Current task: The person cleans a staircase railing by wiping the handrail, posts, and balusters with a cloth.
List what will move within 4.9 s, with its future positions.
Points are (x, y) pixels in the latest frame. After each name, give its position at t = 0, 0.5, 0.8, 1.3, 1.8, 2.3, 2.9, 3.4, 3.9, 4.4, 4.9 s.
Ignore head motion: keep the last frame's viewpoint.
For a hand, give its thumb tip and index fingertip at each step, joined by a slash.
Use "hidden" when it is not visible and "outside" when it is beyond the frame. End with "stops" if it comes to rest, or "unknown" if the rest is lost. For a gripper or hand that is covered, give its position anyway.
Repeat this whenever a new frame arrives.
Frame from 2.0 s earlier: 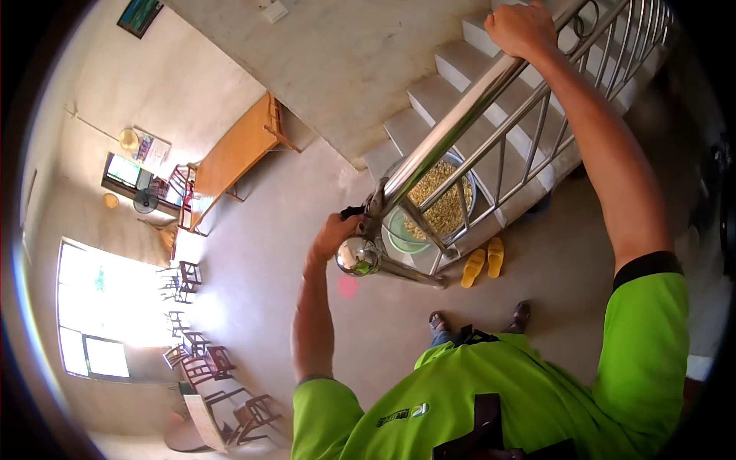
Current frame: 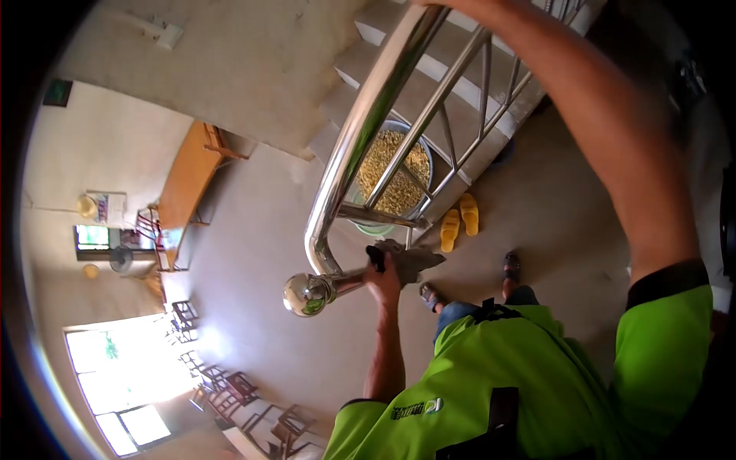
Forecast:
gray cleaning cloth: hidden (349, 256) (378, 253) (405, 250) (384, 303) (277, 326) (348, 239) (384, 218) (399, 225) (376, 218) (371, 206)

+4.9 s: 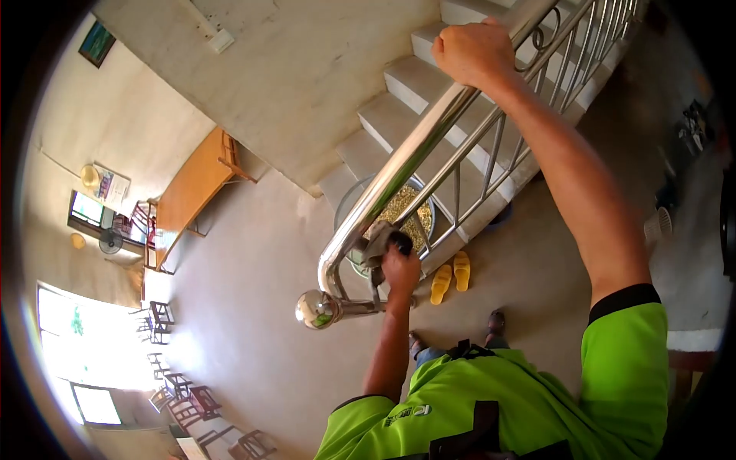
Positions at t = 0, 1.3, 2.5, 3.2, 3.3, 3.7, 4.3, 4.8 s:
gray cleaning cloth: (382, 244) (416, 225) (404, 240) (427, 281) (441, 282) (457, 293) (572, 165) (528, 146)
left hand: (408, 247)/(399, 242) (429, 221)/(419, 217) (399, 238)/(398, 230) (430, 289)/(428, 270) (450, 303)/(445, 281) (468, 301)/(455, 250) (385, 147)/(388, 179) (377, 152)/(383, 181)
right hand: (445, 43)/(460, 55) (443, 41)/(457, 53) (443, 41)/(461, 55) (469, 215)/(443, 203) (460, 259)/(432, 260) (471, 279)/(457, 272) (568, 163)/(566, 157) (519, 144)/(525, 136)

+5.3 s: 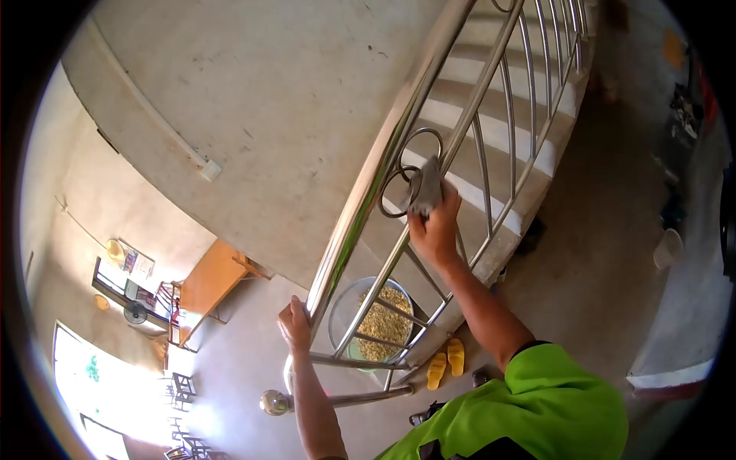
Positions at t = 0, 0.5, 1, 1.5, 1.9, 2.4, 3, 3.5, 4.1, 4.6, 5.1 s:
gray cleaning cloth: (424, 190) (420, 249) (473, 312) (491, 133) (501, 211) (505, 116) (552, 134) (525, 207) (535, 143) (509, 215) (496, 227)
left hand: (293, 297)/(306, 317) (293, 296)/(305, 315) (295, 296)/(305, 315) (290, 293)/(305, 312) (323, 208)/(340, 237) (314, 213)/(336, 238) (307, 222)/(326, 247) (311, 221)/(329, 244) (309, 224)/(328, 245) (318, 213)/(336, 237) (311, 222)/(330, 240)
right hand: (417, 207)/(425, 186) (412, 263)/(416, 245) (468, 304)/(470, 292) (475, 148)/(479, 141) (493, 209)/(494, 206) (499, 116)/(505, 105) (547, 131)/(549, 126) (527, 208)/(528, 197) (537, 148)/(539, 139) (500, 219)/(501, 216) (492, 234)/(495, 222)

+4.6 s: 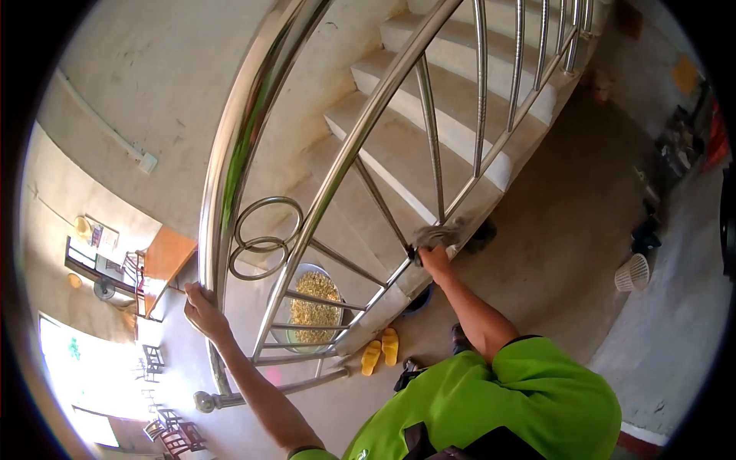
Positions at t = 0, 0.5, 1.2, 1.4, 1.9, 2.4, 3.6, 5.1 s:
gray cleaning cloth: (437, 238) (420, 249) (393, 291) (387, 293) (381, 282) (388, 293) (388, 188) (483, 143)
left hand: (186, 281)/(208, 298) (186, 284)/(208, 294) (184, 286)/(206, 290) (186, 285)/(206, 286) (185, 286)/(206, 284) (184, 285)/(206, 283) (189, 287)/(214, 293) (189, 288)/(212, 295)
right hand: (424, 243)/(427, 237) (413, 256)/(420, 242) (391, 286)/(387, 286) (391, 279)/(387, 282) (384, 281)/(385, 275) (381, 293)/(384, 284) (376, 193)/(381, 167) (470, 132)/(474, 133)

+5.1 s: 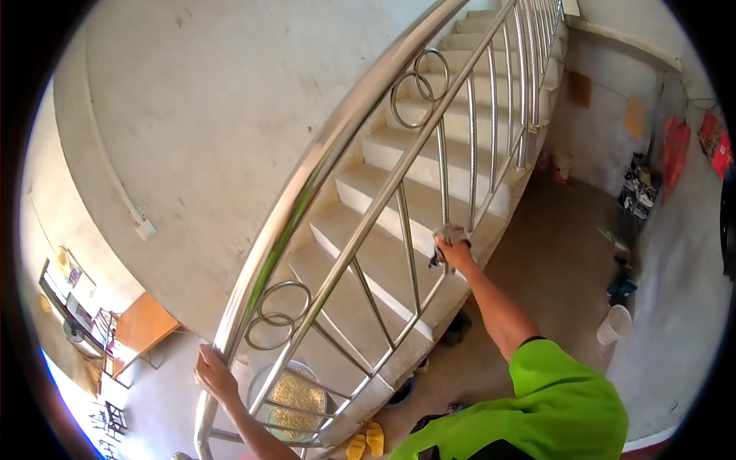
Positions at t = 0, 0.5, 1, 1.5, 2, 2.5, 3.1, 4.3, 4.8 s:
gray cleaning cloth: (449, 243) (437, 124) (477, 103) (471, 163) (496, 120) (495, 32) (439, 14) (509, 93) (496, 62)
left hand: (200, 346)/(218, 358) (236, 258)/(245, 283) (336, 88)/(330, 129) (341, 88)/(340, 128) (343, 87)/(339, 128) (334, 92)/(332, 133) (324, 98)/(326, 137) (327, 96)/(314, 125) (329, 95)/(315, 126)
right hand: (438, 235)/(441, 235) (406, 144)/(426, 111) (454, 105)/(479, 71) (475, 160)/(460, 163) (486, 116)/(484, 98) (487, 29)/(493, 20) (432, 17)/outside (493, 68)/(494, 59) (492, 48)/(488, 45)

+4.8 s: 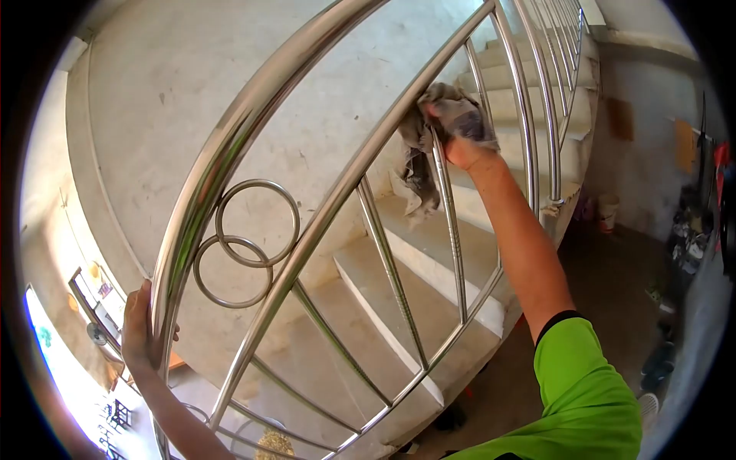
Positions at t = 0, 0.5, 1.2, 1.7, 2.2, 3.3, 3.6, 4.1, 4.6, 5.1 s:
gray cleaning cloth: (439, 132) (469, 300) (502, 229) (482, 72) (524, 252) (429, 379) (491, 336) (528, 232) (534, 254) (532, 261)
left hand: (143, 281)/(157, 298) (143, 280)/(157, 299) (137, 284)/(151, 297) (135, 281)/(136, 307) (177, 158)/(190, 216) (190, 168)/(195, 213) (189, 169)/(193, 212) (173, 177)/(182, 209) (156, 181)/(171, 219) (156, 180)/(170, 216)
right hand: (427, 106)/(421, 102) (451, 283)/(446, 269) (504, 207)/(495, 204) (474, 68)/(467, 57) (516, 235)/(511, 224) (431, 364)/(434, 355) (492, 319)/(484, 314) (525, 233)/(544, 207) (536, 243)/(537, 232) (540, 247)/(540, 233)

